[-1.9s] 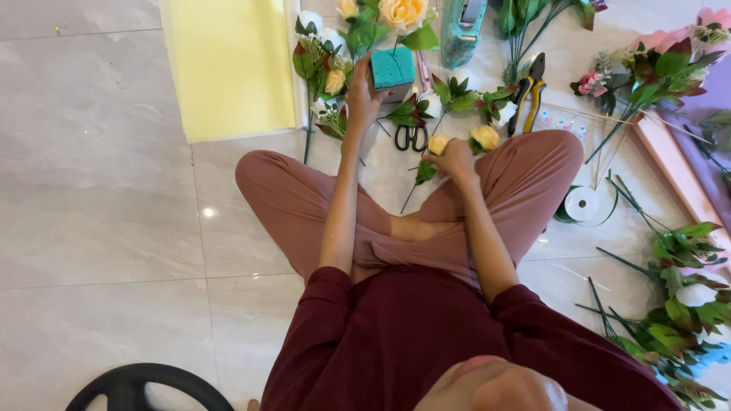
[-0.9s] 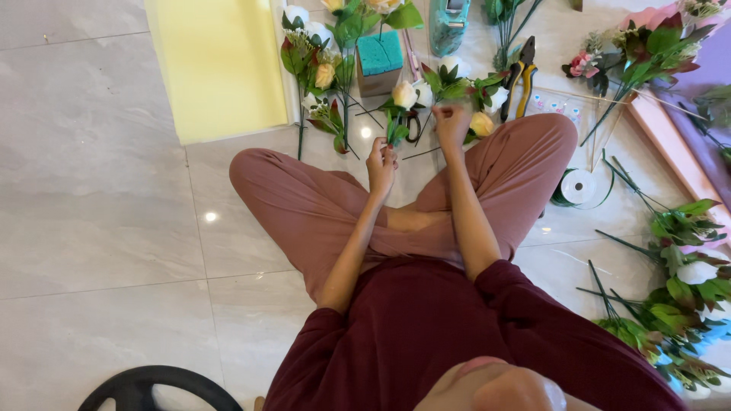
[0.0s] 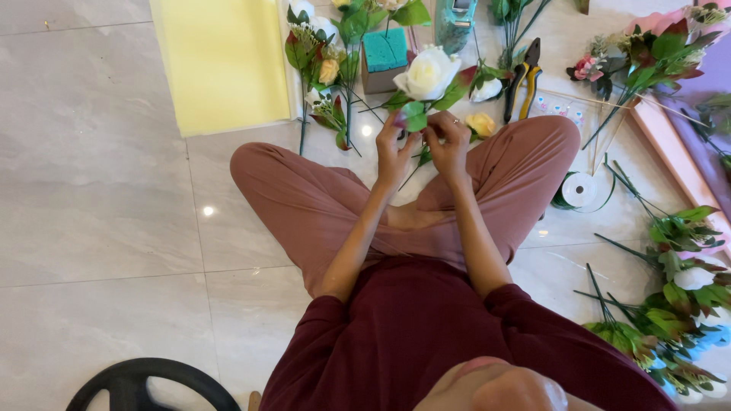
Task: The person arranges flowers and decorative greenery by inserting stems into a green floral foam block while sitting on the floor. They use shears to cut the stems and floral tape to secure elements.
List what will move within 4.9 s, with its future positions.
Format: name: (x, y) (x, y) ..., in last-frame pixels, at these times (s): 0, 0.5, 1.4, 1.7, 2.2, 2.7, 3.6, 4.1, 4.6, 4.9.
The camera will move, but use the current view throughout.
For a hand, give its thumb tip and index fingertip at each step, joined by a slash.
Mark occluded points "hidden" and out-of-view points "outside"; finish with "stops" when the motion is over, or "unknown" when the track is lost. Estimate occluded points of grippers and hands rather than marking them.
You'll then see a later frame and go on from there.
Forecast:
white rose stem: (428, 80) (419, 97) (427, 81) (391, 75) (360, 75) (371, 76) outside outside outside outside
left hand: (427, 126)/(422, 109) (422, 121)/(413, 111) (400, 124)/(402, 119) (385, 119)/(396, 125) (365, 122)/(370, 127) (374, 122)/(380, 127) (395, 62)/(395, 52) (398, 12)/outside (383, 11)/(388, 15) (382, 12)/(389, 14)
right hand: (425, 125)/(425, 127) (411, 131)/(409, 134) (416, 120)/(421, 118) (441, 122)/(432, 128) (442, 122)/(460, 112) (469, 131)/(457, 120) (470, 53)/(465, 60) (420, 17)/(408, 8) outside/(410, 17) (418, 15)/(412, 11)

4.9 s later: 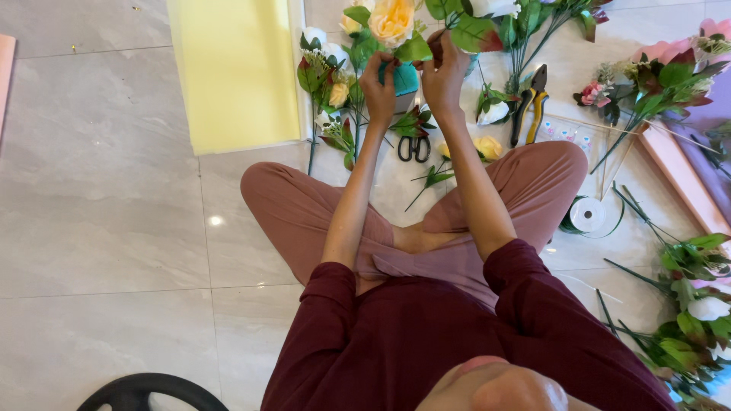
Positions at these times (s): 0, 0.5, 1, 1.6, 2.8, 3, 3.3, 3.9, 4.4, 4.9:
white rose stem: (483, 11) (468, 15) (466, 14) (471, 18) stops
white rose stem: (416, 116) (416, 116) (416, 116) (416, 116) (416, 116) (416, 116) (416, 116) (430, 120) (454, 132) (477, 125)
left hand: (395, 49)/(401, 52) (391, 60)/(401, 50) (395, 52)/(402, 54) (395, 54)/(402, 53) (409, 54)/(408, 45) (411, 56)/(407, 39) (411, 60)/(384, 30) (394, 137)/(396, 129) (412, 146)/(412, 129) (422, 149)/(433, 143)
right hand: (429, 51)/(424, 48) (425, 54)/(421, 54) (412, 54)/(415, 53) (419, 56)/(423, 38) (410, 55)/(423, 61) (441, 95)/(452, 85) (490, 87)/(504, 66) (414, 132)/(415, 103) (449, 129)/(441, 119) (482, 124)/(524, 101)

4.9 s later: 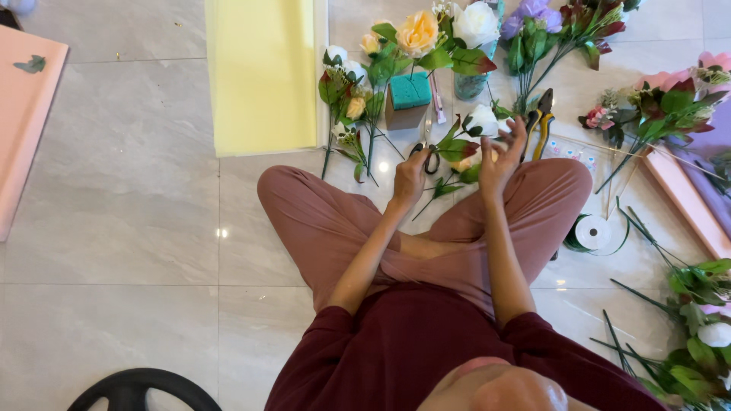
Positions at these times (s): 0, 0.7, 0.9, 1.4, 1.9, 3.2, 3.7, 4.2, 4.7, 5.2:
white rose stem: (477, 126) (484, 98) (500, 103) (499, 89) (484, 82) (477, 104) (315, 95) (351, 40) (361, 43) (355, 50)
left hand: (428, 157)/(440, 151) (445, 159)/(450, 177) (450, 161)/(460, 177) (443, 159)/(458, 171) (440, 161)/(453, 178) (447, 165)/(455, 168) (376, 122)/(373, 110) (387, 62)/(392, 54) (385, 66)/(389, 57) (384, 70)/(388, 61)
right hand: (485, 136)/(524, 115) (436, 150)/(436, 157) (446, 148)/(443, 158) (460, 141)/(453, 149) (445, 136)/(435, 150) (464, 130)/(456, 130) (465, 123)/(452, 117) (442, 87)/(439, 84) (406, 102)/(429, 71) (400, 108)/(422, 70)

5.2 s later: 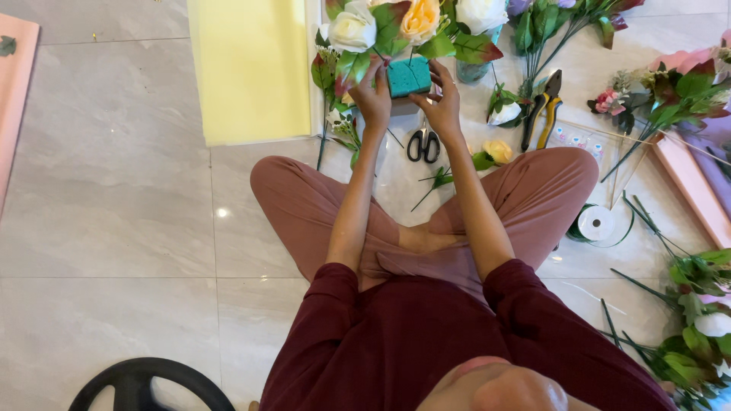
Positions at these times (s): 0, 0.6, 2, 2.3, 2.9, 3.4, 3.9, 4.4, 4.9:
peach rose stem: (442, 175) (442, 175) (442, 175) (442, 175) (442, 175) (442, 175) (442, 175) (442, 175) (469, 126)
white rose stem: (480, 17) (480, 17) (474, 8) (475, 4) outside outside (481, 35) stops
white rose stem: (354, 34) (365, 40) (359, 39) (359, 38) (359, 38) (362, 37) (362, 37) (363, 48) (363, 48)
left hand: (386, 51)/(391, 41) (392, 53)/(390, 44) (421, 40)/(417, 31) (421, 38)/(416, 28) (421, 33)/(420, 25) (424, 30)/(423, 22) (427, 35)/(418, 19) (369, 95)/(353, 88) (453, 158)/(451, 157)
right hand: (403, 92)/(428, 49) (404, 91)/(425, 50) (428, 40)/(425, 59) (429, 40)/(429, 61) (430, 40)/(437, 63) (428, 33)/(433, 55) (438, 46)/(436, 40) (466, 141)/(470, 150) (448, 133)/(451, 134)

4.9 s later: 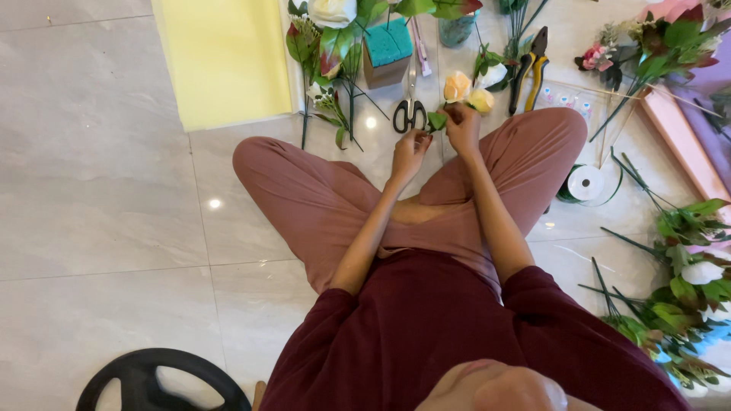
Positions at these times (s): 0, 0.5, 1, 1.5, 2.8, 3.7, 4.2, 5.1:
peach rose stem: (452, 96) (436, 92) (450, 114) (470, 130) (487, 113) (498, 61) outside (382, 57)
left hand: (438, 131)/(436, 129) (411, 133)/(415, 110) (423, 149)/(429, 142) (433, 155)/(434, 144) (439, 163)/(436, 155) (409, 118)/(410, 113) (408, 57)/outside (386, 111)/(374, 108)
right hand: (432, 105)/(435, 106) (412, 137)/(408, 135) (404, 143)/(402, 150) (422, 143)/(412, 151) (448, 141)/(429, 150) (445, 90)/(433, 99) (422, 7)/(409, 26) (433, 82)/(425, 96)

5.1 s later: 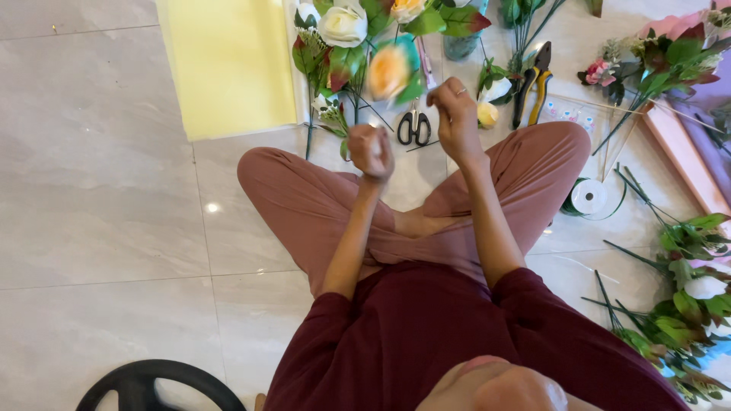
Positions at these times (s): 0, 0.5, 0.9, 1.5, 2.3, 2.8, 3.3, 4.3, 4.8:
peach rose stem: (392, 74) (342, 154) (342, 163) (328, 149) (349, 140) (340, 145) (340, 146) (343, 151) (354, 127)
yellow and black pliers: (536, 79) (536, 79) (539, 75) (542, 70) (458, 124) (453, 128) (448, 126) (493, 95) (498, 107)
left hand: (392, 125)/(381, 122) (400, 138)/(398, 128) (376, 133)/(391, 121) (368, 124)/(384, 109) (419, 121)/(436, 115) (405, 128)/(437, 112) (406, 130)/(436, 113) (411, 142)/(427, 135) (414, 150)/(422, 148)
right hand: (440, 98)/(431, 110) (459, 105)/(444, 106) (516, 73)/(571, 63) (533, 50)/(537, 62) (434, 155)/(436, 134) (434, 159)/(438, 154) (429, 157)/(445, 152) (472, 106)/(498, 98) (431, 146)/(420, 146)

